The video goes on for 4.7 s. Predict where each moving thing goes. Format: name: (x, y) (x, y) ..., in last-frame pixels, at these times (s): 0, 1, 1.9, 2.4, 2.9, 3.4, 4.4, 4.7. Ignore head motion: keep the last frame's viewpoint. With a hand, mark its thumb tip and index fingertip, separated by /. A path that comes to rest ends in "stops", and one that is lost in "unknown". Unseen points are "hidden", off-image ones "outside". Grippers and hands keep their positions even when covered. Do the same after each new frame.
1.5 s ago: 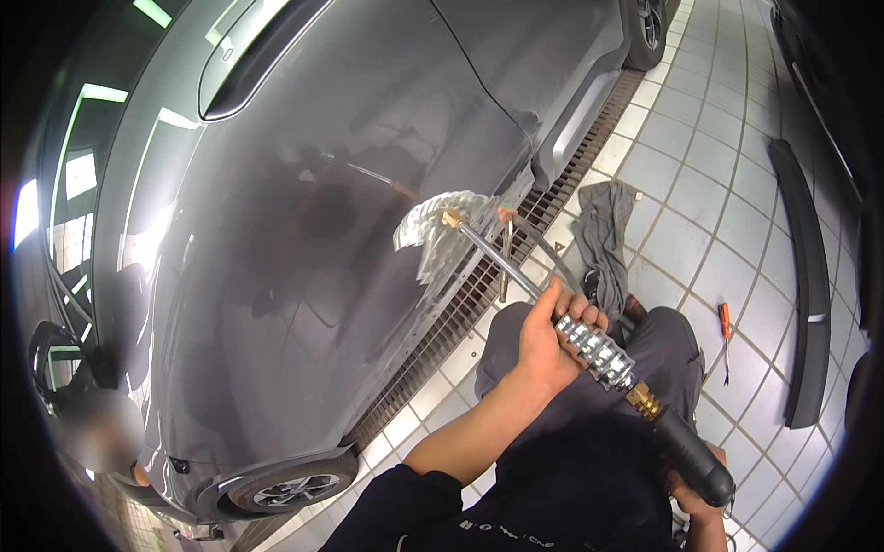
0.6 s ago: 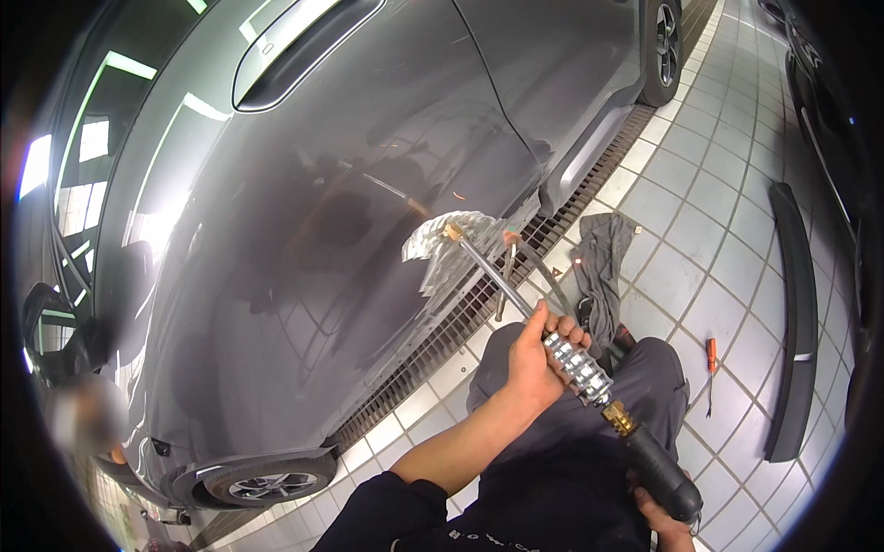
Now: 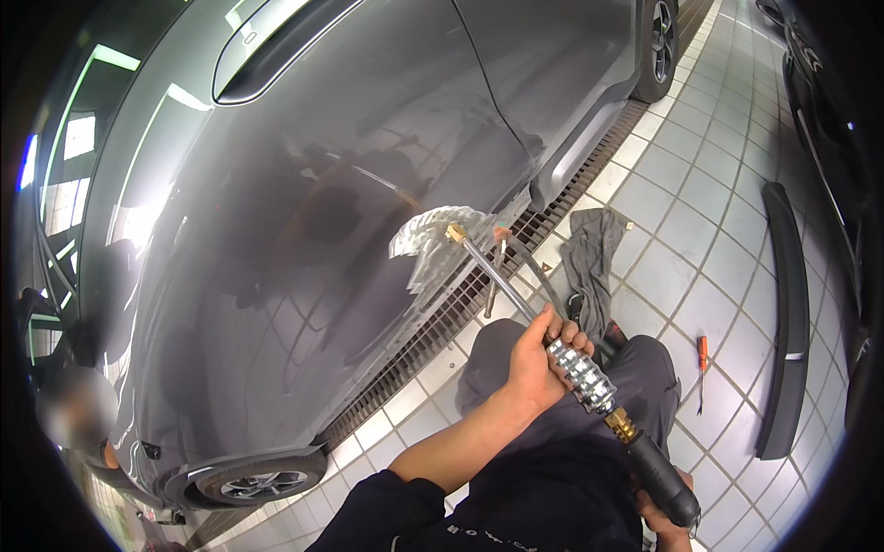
slide hammer dent puller welding gun: (583, 377) (588, 371) (583, 373) (599, 383) (584, 373) (597, 398) (570, 382) (550, 377)
left hand: (547, 303)/(549, 336) (555, 309)/(562, 329) (535, 287)/(545, 309) (568, 320)/(572, 342) (547, 303)/(554, 326) (559, 325)/(563, 352) (536, 302)/(539, 331) (520, 297)/(525, 323)
right hand: (637, 493)/(641, 477) (639, 496)/(638, 482) (634, 498)/(636, 480) (644, 503)/(648, 488) (640, 490)/(648, 482) (656, 506)/(662, 497) (647, 503)/(663, 493) (638, 524)/(648, 503)

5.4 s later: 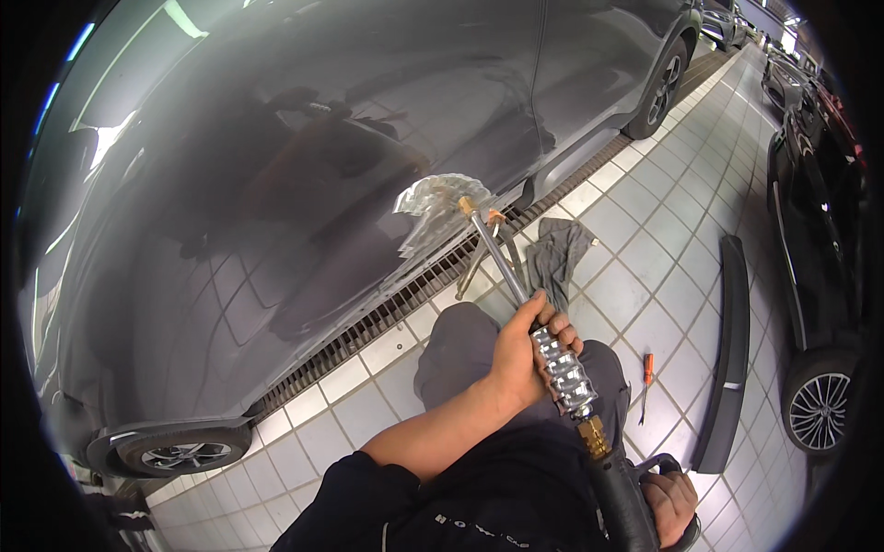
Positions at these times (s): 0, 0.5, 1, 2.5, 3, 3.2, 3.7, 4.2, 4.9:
slide hammer dent puller welding gun: (565, 375) (556, 373) (555, 374) (555, 365) (575, 362) (569, 371) (558, 372) (578, 359) (553, 371)
left hand: (540, 292)/(538, 326) (529, 285)/(528, 317) (529, 293)/(530, 323) (529, 285)/(534, 312) (551, 291)/(559, 309) (548, 296)/(552, 316) (528, 281)/(534, 303) (552, 291)/(560, 308) (529, 290)/(532, 316)
right hand: (640, 503)/(650, 483) (642, 506)/(649, 489) (640, 505)/(647, 487) (629, 506)/(640, 488) (624, 500)/(640, 487) (622, 502)/(639, 489) (626, 506)/(639, 491) (627, 495)/(637, 488) (629, 507)/(642, 490)

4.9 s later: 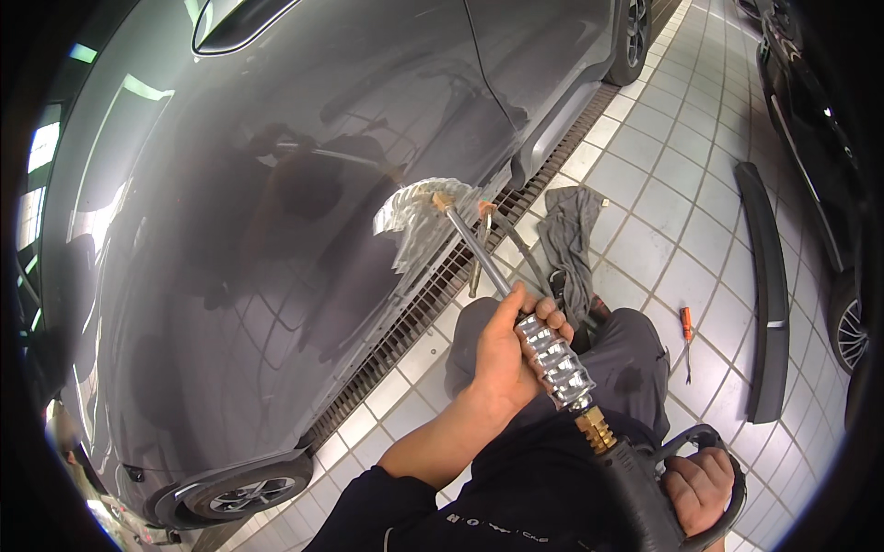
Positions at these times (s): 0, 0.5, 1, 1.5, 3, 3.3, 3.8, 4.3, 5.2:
slide hammer dent puller welding gun: (557, 364) (547, 366) (576, 345) (575, 356) (574, 356) (558, 361) (563, 358) (581, 354) (559, 365)
left hand: (518, 283)/(527, 309) (499, 278)/(515, 303) (531, 279)/(546, 291) (530, 284)/(542, 299) (534, 286)/(547, 298) (518, 281)/(535, 298) (519, 289)/(537, 303) (543, 292)/(563, 300) (512, 283)/(530, 298)
right hand: (660, 494)/(671, 477) (663, 500)/(666, 485) (665, 480)/(682, 467) (663, 482)/(681, 469) (664, 479)/(680, 470) (669, 489)/(677, 475) (659, 487)/(671, 470) (668, 475)/(680, 465) (656, 492)/(668, 475)

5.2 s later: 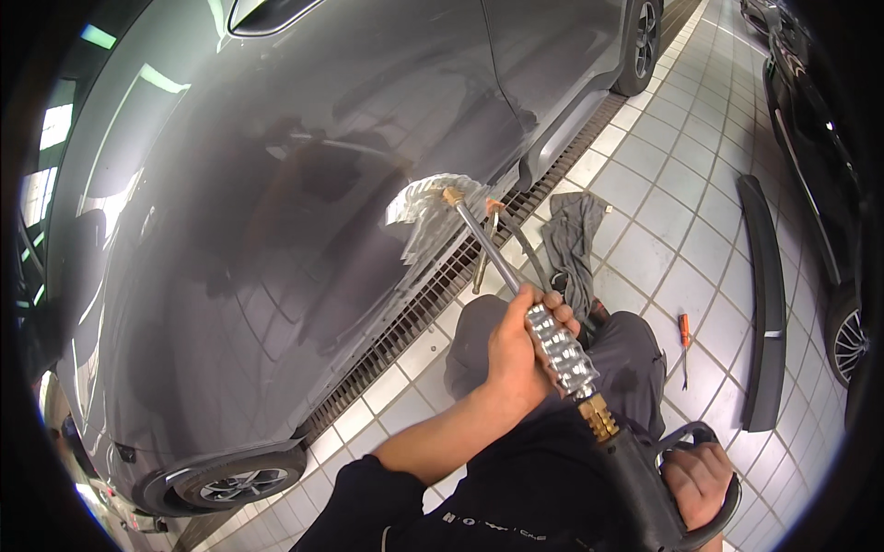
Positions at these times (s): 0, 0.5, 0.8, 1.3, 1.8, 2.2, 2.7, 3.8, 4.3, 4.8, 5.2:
slide hammer dent puller welding gun: (564, 355) (593, 338) (580, 351) (570, 348) (580, 348) (592, 353) (578, 350) (581, 345) (562, 347) (596, 336) (582, 343)
left hand: (521, 275)/(537, 290) (559, 279)/(573, 289) (550, 284)/(559, 300) (534, 270)/(546, 292) (543, 286)/(560, 298) (564, 291)/(572, 303) (530, 263)/(547, 284) (549, 279)/(559, 299) (524, 269)/(539, 290) (561, 278)/(581, 293) (551, 278)/(561, 298)
right hand: (654, 486)/(667, 469) (659, 478)/(670, 466) (656, 473)/(669, 460) (655, 483)/(669, 466) (649, 477)/(657, 463) (655, 477)/(669, 464) (655, 474)/(670, 459) (661, 469)/(674, 458) (652, 485)/(666, 464) (652, 482)/(661, 466) (662, 466)/(672, 453)

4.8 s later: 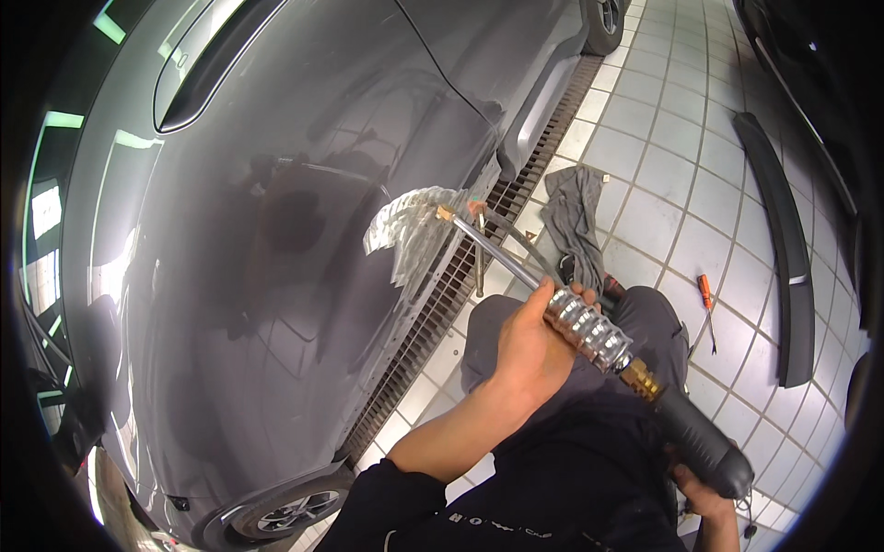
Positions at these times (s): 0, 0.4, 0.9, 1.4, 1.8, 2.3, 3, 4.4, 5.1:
slide hammer dent puller welding gun: (591, 333) (571, 347) (558, 354) (558, 356) (584, 343) (556, 351) (558, 352) (588, 330) (570, 341)
left hand: (541, 280)/(566, 291) (529, 283)/(543, 302) (517, 284)/(531, 305) (513, 292)/(533, 306) (537, 287)/(553, 298) (510, 285)/(527, 303) (503, 288)/(527, 301) (525, 276)/(550, 288) (512, 268)/(536, 285)

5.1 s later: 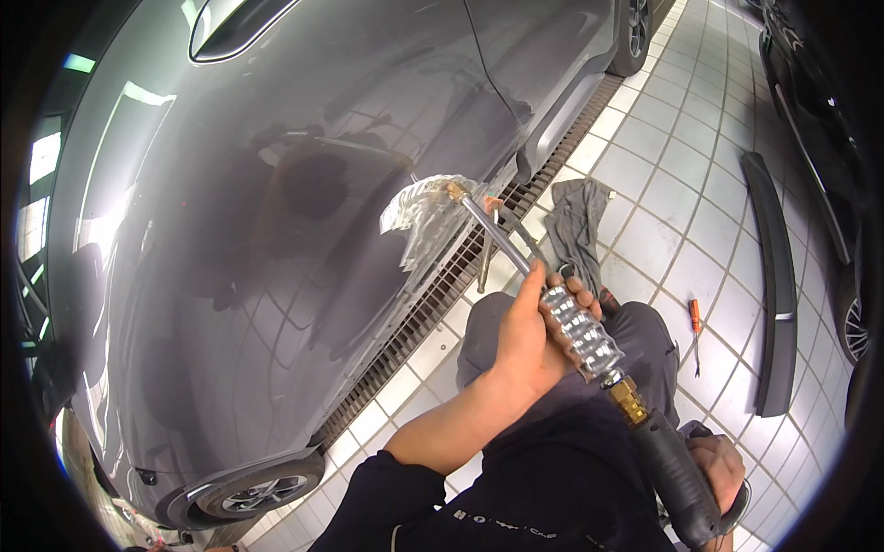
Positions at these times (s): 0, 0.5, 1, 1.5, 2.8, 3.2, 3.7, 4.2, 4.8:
slide hammer dent puller welding gun: (586, 341) (606, 323) (576, 342) (558, 357) (554, 359) (584, 341) (572, 349) (561, 353) (591, 349)
left hand: (536, 264)/(557, 283) (570, 266)/(591, 280) (526, 272)/(546, 290) (496, 263)/(520, 281) (490, 264)/(514, 280) (533, 282)/(553, 296) (532, 283)/(545, 298) (513, 290)/(535, 306) (547, 290)/(564, 300)
right hand: (675, 471)/(692, 459) (675, 469)/(674, 454) (675, 471)/(688, 456) (668, 490)/(688, 473) (664, 493)/(685, 480) (669, 485)/(679, 473) (666, 479)/(683, 467) (660, 486)/(679, 471) (672, 479)/(685, 464)

